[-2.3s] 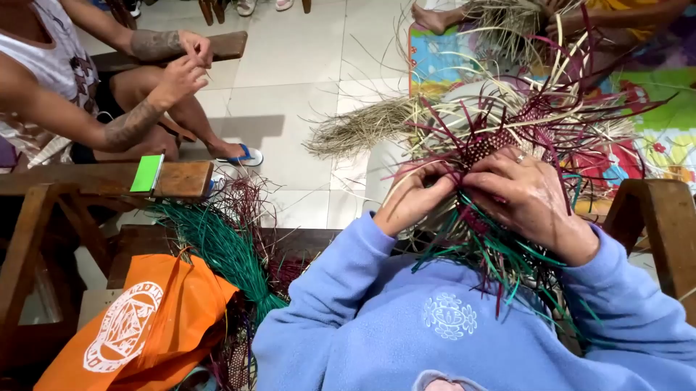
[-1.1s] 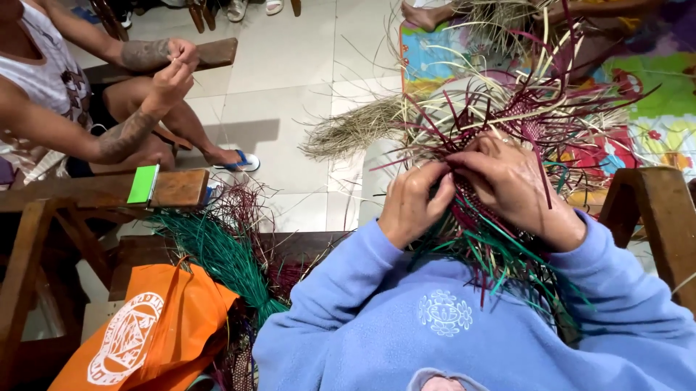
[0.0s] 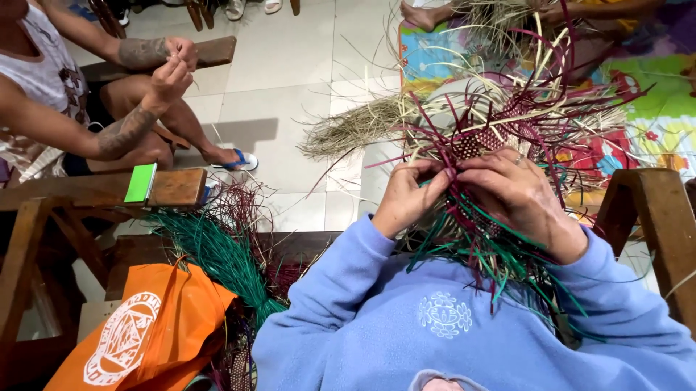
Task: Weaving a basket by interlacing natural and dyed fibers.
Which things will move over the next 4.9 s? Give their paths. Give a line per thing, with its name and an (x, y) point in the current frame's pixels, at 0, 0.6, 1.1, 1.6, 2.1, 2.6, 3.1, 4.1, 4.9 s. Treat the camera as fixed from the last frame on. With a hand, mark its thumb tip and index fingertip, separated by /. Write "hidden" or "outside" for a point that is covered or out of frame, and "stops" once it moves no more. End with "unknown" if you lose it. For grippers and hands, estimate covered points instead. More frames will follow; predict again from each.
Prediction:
maroon, cream and green woven basket piece with star pattern: (495, 166) (496, 165) (492, 166) (489, 166) (478, 160) (483, 164) (480, 160) (487, 166) (506, 175)
left hand: (453, 171)/(453, 177) (450, 179)/(445, 177) (455, 175)/(453, 176) (439, 164)/(435, 180) (429, 162)/(426, 176) (439, 169)/(437, 176) (433, 168)/(436, 172) (450, 178)/(450, 180) (458, 193)/(451, 176)
right hand: (466, 181)/(460, 181) (460, 164)/(451, 166) (463, 215)/(475, 213) (519, 237)/(513, 226) (578, 226)/(576, 232) (563, 243)/(563, 254) (563, 221)/(547, 195) (504, 191)/(492, 187) (471, 182)/(469, 173)

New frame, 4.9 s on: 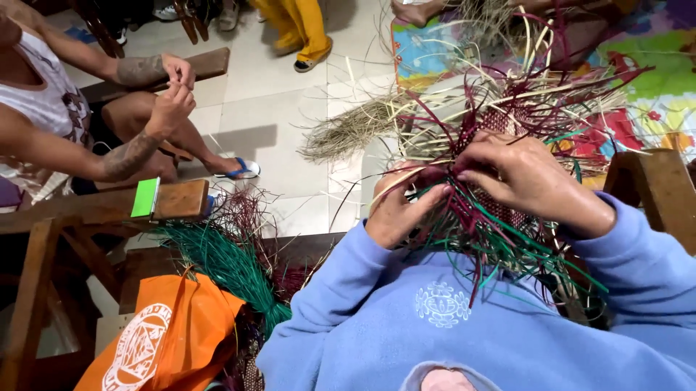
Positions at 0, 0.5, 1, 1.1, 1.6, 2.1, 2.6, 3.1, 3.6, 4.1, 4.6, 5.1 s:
maroon, cream and green woven basket piece with star pattern: (495, 168) (497, 163) (502, 143) (500, 138) (491, 165) (487, 165) (485, 163) stops
left hand: (448, 189)/(441, 173) (407, 191)/(409, 185) (379, 199)/(382, 200) (377, 198)/(380, 200) (356, 210)/(358, 210) (398, 218)/(405, 213) (428, 168)/(430, 168) (434, 171)/(436, 169) (433, 171)/(437, 171) (434, 176)/(434, 171) (434, 170)/(437, 166) (438, 172)/(432, 174)
right hand: (461, 178)/(458, 169) (461, 174)/(465, 166) (453, 162)/(447, 163) (449, 162)/(448, 164) (455, 172)/(456, 165) (453, 168)/(457, 164) (449, 165)/(457, 164) (447, 168)/(453, 161) (443, 183)/(439, 168) (440, 174)/(437, 163) (448, 182)/(442, 180) (453, 175)/(454, 167)

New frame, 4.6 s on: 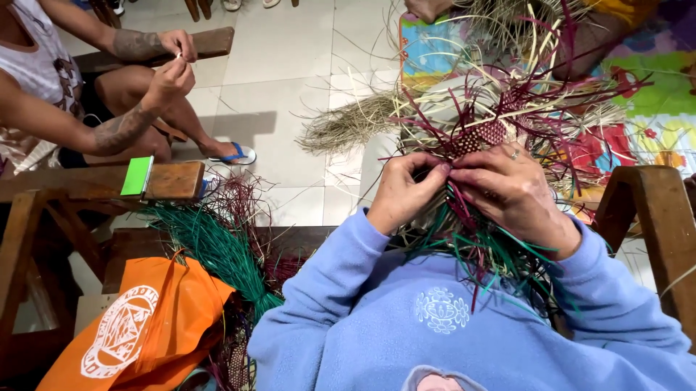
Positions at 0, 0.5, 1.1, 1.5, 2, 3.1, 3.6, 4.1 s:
maroon, cream and green woven basket piece with star pattern: (494, 166) (494, 165) (489, 153) (480, 143) (505, 150) (517, 155) (518, 159) (512, 169)
left hand: (444, 169)/(448, 165) (450, 171)/(442, 172) (430, 158)/(425, 166) (421, 151)/(417, 167) (447, 160)/(442, 171) (471, 188)/(475, 182) (473, 188)/(474, 177) (447, 198)/(454, 185)
right hand: (460, 182)/(454, 180) (466, 176)/(467, 167) (529, 231)/(533, 224) (639, 224)/(640, 220) (512, 200)/(518, 180) (566, 247)/(551, 225) (490, 199)/(495, 193) (450, 242)/(434, 229)

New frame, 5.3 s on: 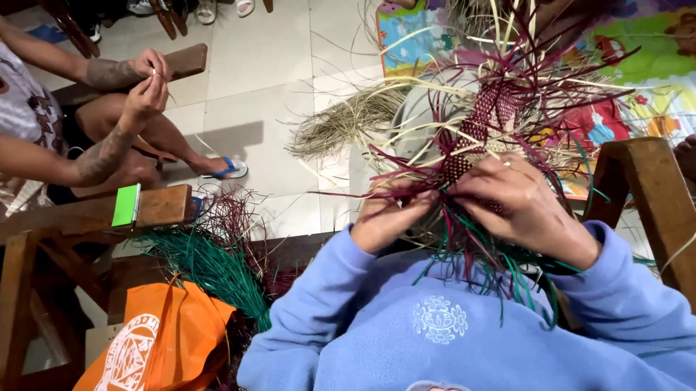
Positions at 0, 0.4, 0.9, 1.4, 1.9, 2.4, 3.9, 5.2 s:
left hand: (404, 192)/(415, 188) (438, 200)/(430, 215) (443, 185)/(444, 180) (432, 194)/(432, 188) (432, 199)/(429, 204) (428, 188)/(422, 197) (439, 191)/(438, 182) (450, 193)/(451, 189)
right hand: (456, 200)/(451, 187) (433, 195)/(433, 187) (459, 221)/(452, 206) (454, 207)/(455, 197) (441, 198)/(434, 186) (427, 185)/(427, 184) (458, 209)/(460, 193) (460, 209)/(471, 196)

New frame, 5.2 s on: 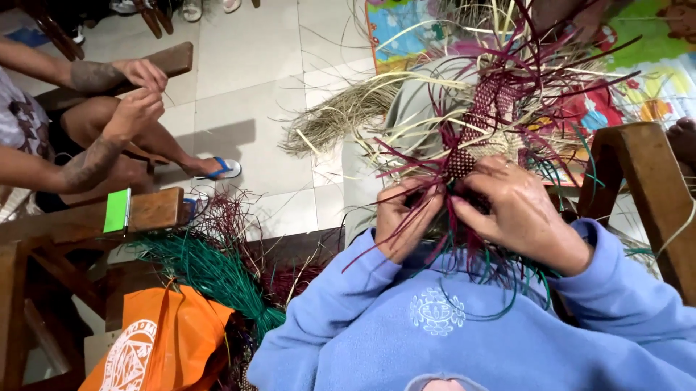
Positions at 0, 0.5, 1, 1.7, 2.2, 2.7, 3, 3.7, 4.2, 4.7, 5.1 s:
left hand: (445, 189)/(445, 185) (441, 188)/(442, 179) (444, 185)/(448, 183) (444, 176)/(444, 172) (450, 178)/(440, 171) (456, 173)/(455, 170) (451, 173)/(451, 180) (448, 182)/(449, 177) (445, 182)/(447, 177) (450, 180)/(453, 175) (449, 185)/(448, 179)
right hand: (455, 204)/(466, 191) (465, 207)/(459, 201) (457, 176)/(444, 170) (464, 184)/(454, 173) (450, 177)/(444, 171) (458, 179)/(451, 176) (464, 206)/(460, 200) (485, 213)/(481, 198) (474, 187)/(475, 177) (444, 176)/(448, 168) (474, 175)/(478, 167)

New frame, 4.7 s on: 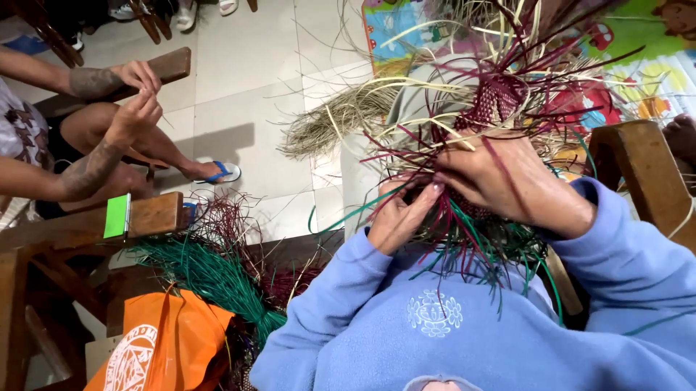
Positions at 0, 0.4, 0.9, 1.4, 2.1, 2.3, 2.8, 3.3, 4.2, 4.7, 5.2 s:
left hand: (446, 180)/(449, 175) (445, 184)/(444, 179) (444, 181)/(442, 174) (434, 182)/(432, 184) (434, 182)/(435, 175) (434, 180)/(433, 180) (433, 183)/(431, 181) (441, 185)/(432, 182) (430, 180)/(433, 194) (434, 176)/(437, 183) (437, 180)/(438, 183)
right hand: (439, 176)/(444, 168) (469, 174)/(474, 167) (432, 183)/(440, 180) (461, 185)/(447, 188) (442, 179)/(421, 174) (444, 172)/(429, 164) (428, 181)/(419, 171) (424, 178)/(426, 174) (430, 169)/(428, 169) (458, 215)/(447, 201) (471, 174)/(469, 165)

